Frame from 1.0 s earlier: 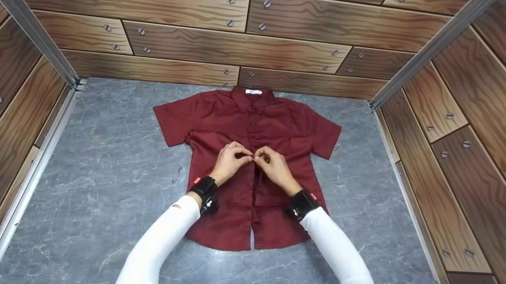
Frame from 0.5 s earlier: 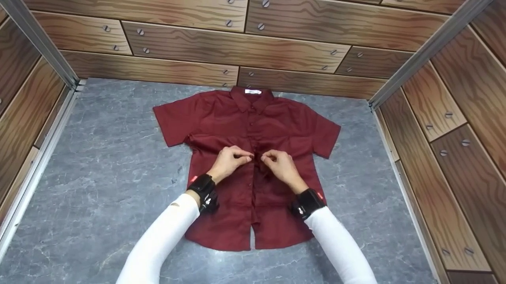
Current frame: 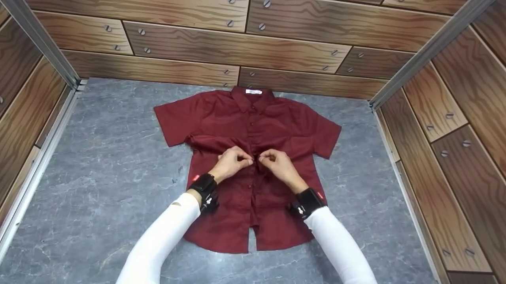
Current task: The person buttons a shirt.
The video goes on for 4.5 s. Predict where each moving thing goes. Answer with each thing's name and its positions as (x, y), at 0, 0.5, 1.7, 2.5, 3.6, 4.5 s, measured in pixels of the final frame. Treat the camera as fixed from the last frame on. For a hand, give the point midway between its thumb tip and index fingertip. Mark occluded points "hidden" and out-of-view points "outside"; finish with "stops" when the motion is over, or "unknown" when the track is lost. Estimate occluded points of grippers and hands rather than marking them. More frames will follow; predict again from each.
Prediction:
left hand: (260, 165) (260, 166) (258, 166) (258, 161) (257, 161) (206, 142)
right hand: (267, 161) (264, 162) (261, 162) (264, 162) (263, 163) (309, 154)

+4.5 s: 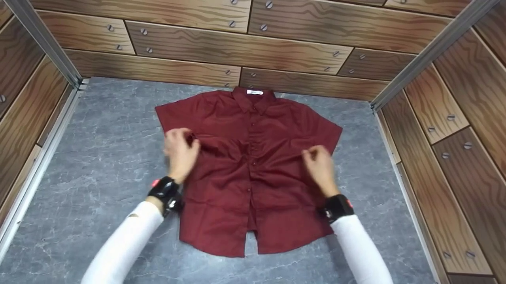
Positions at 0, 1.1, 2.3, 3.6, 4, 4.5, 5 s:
left hand: (207, 142) (209, 156) (203, 167) (202, 155) (217, 147) unknown
right hand: (310, 155) (313, 160) (326, 167) (321, 161) (307, 150) (290, 162) unknown

